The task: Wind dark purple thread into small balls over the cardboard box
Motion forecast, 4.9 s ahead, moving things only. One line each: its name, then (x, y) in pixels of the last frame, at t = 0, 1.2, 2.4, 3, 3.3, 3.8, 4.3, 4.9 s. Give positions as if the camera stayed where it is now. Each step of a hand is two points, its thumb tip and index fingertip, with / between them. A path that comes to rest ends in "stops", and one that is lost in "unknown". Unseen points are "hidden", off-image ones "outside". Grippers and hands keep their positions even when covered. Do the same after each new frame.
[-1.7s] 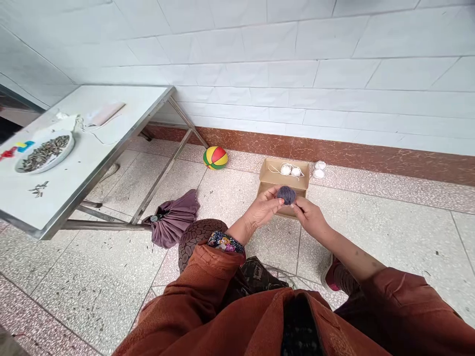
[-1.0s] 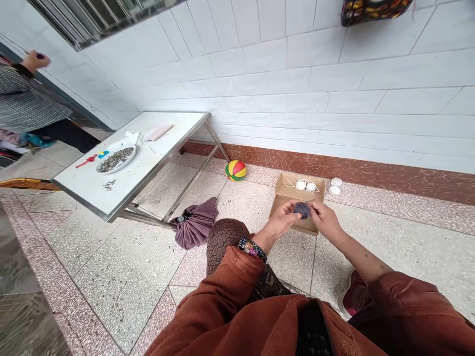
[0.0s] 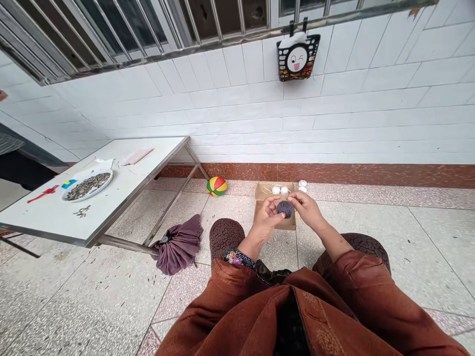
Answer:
dark purple thread ball: (284, 209) (273, 216) (275, 222) (268, 216) (275, 223) (267, 216) (277, 224) (266, 217)
left hand: (287, 215)/(279, 199) (278, 221)/(268, 203) (279, 232)/(271, 208) (272, 225)/(262, 205) (277, 232)/(270, 207) (271, 223)/(261, 205) (279, 234)/(272, 208) (271, 224)/(265, 209)
right hand: (288, 199)/(287, 202) (280, 232)/(279, 236) (276, 215)/(276, 218) (273, 236)/(272, 241) (275, 218)/(276, 222) (276, 230)/(277, 234) (276, 213)/(276, 216) (274, 234)/(274, 239)

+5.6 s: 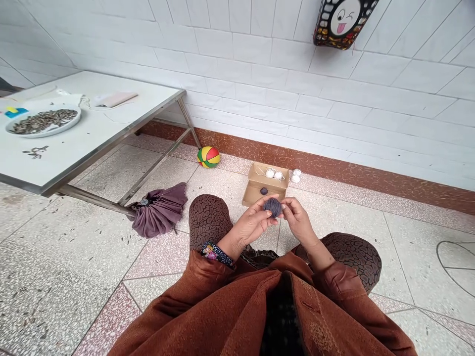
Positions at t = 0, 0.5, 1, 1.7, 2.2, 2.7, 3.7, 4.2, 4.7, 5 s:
dark purple thread ball: (272, 208) (274, 207) (272, 210) (264, 204) (284, 222) (264, 200) (271, 209) (276, 218) (263, 205) (272, 216)
left hand: (274, 212)/(278, 197) (274, 207)/(277, 195) (275, 212)/(274, 202) (270, 207)/(265, 194) (285, 231)/(284, 204) (265, 202)/(261, 188) (273, 215)/(267, 197) (277, 229)/(276, 200) (266, 214)/(259, 192) (272, 226)/(273, 200)
right hand: (283, 204)/(280, 206) (280, 208)/(279, 203) (280, 211)/(276, 205) (274, 217)/(272, 220) (287, 202)/(286, 207) (297, 208)/(293, 210) (271, 221)/(270, 227) (278, 204)/(276, 208) (266, 233)/(265, 238) (276, 212)/(272, 214)

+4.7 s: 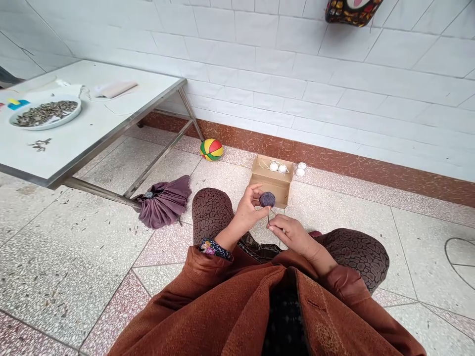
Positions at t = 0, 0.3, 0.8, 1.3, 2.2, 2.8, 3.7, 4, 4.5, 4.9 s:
dark purple thread ball: (267, 200) (276, 211) (267, 200) (281, 214) (277, 205) (279, 214) (270, 207) (266, 202) (274, 211) (273, 209)
left hand: (270, 209)/(263, 186) (276, 222)/(277, 195) (271, 208)/(262, 185) (280, 222)/(280, 195) (275, 213)/(271, 188) (278, 224)/(277, 194) (270, 214)/(268, 190) (268, 212)/(263, 186) (273, 219)/(273, 191) (276, 219)/(270, 186)
right hand: (270, 228)/(268, 233) (280, 207)/(276, 209) (270, 231)/(268, 236) (285, 201)/(281, 206) (277, 211)/(275, 218) (283, 200)/(282, 206) (276, 214)/(272, 220) (269, 237)/(268, 240) (285, 213)/(281, 218) (277, 225)/(273, 226)

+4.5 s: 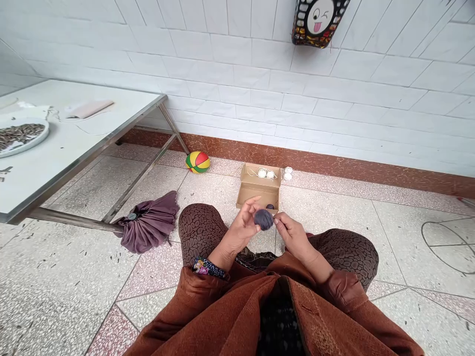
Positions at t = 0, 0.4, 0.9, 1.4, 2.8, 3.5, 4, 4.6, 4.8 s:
dark purple thread ball: (263, 220) (263, 217) (261, 213) (270, 221) (270, 224) (265, 221) (273, 227) (263, 219) (265, 223)
left hand: (263, 228)/(260, 200) (267, 227)/(257, 196) (263, 220)/(257, 195) (273, 231)/(269, 204) (270, 226)/(274, 215) (263, 217)/(269, 208) (276, 236)/(276, 214) (266, 225)/(262, 213) (269, 234)/(264, 212)
right hand: (274, 220)/(271, 226) (267, 233)/(264, 235) (267, 226)/(265, 231) (274, 214)/(270, 219) (274, 217)/(273, 223) (269, 232)/(268, 236) (275, 221)/(274, 223) (267, 237)/(268, 243) (272, 232)/(271, 235)

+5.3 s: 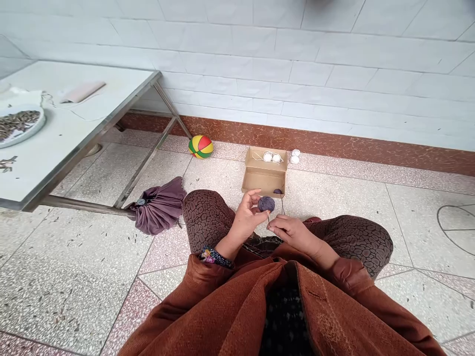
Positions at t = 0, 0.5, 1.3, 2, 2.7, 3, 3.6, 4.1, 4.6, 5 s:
dark purple thread ball: (266, 205) (274, 212) (276, 216) (270, 211) (264, 205) (276, 217) (264, 207) (273, 214) (268, 211) (268, 212)
left hand: (269, 212)/(262, 192) (276, 223)/(271, 193) (277, 227)/(276, 196) (272, 221)/(269, 193) (266, 215)/(259, 190) (275, 227)/(274, 197) (267, 216)/(266, 199) (276, 222)/(278, 201) (272, 216)/(274, 198) (274, 217)/(275, 196)
right hand: (269, 230)/(269, 235) (275, 201)/(272, 206) (279, 203)/(278, 209) (277, 219)/(272, 222) (269, 241)/(267, 243) (277, 200)/(274, 205) (274, 230)/(271, 233) (275, 206)/(274, 212) (276, 215)/(277, 221) (276, 223)/(274, 225)

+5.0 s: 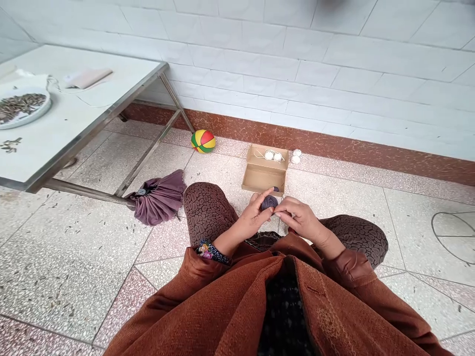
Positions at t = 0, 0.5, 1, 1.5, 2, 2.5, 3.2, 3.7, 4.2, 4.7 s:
dark purple thread ball: (269, 205) (274, 213) (275, 207) (266, 204) (266, 200) (265, 204) (264, 204) (265, 206) (271, 211) (266, 208)
left hand: (274, 209)/(276, 190) (279, 218)/(278, 194) (274, 210)/(279, 196) (271, 212)/(263, 191) (269, 206)/(266, 193) (269, 214)/(264, 187) (265, 214)/(260, 185) (265, 214)/(262, 186) (270, 222)/(270, 190) (268, 218)/(265, 190)
right hand: (277, 215)/(274, 217) (279, 209)/(276, 210) (277, 207)/(277, 211) (277, 218)/(275, 221) (270, 204)/(270, 211) (273, 203)/(269, 206) (270, 222)/(267, 226) (266, 223)/(266, 229) (273, 197)/(272, 203) (270, 219)/(266, 223)

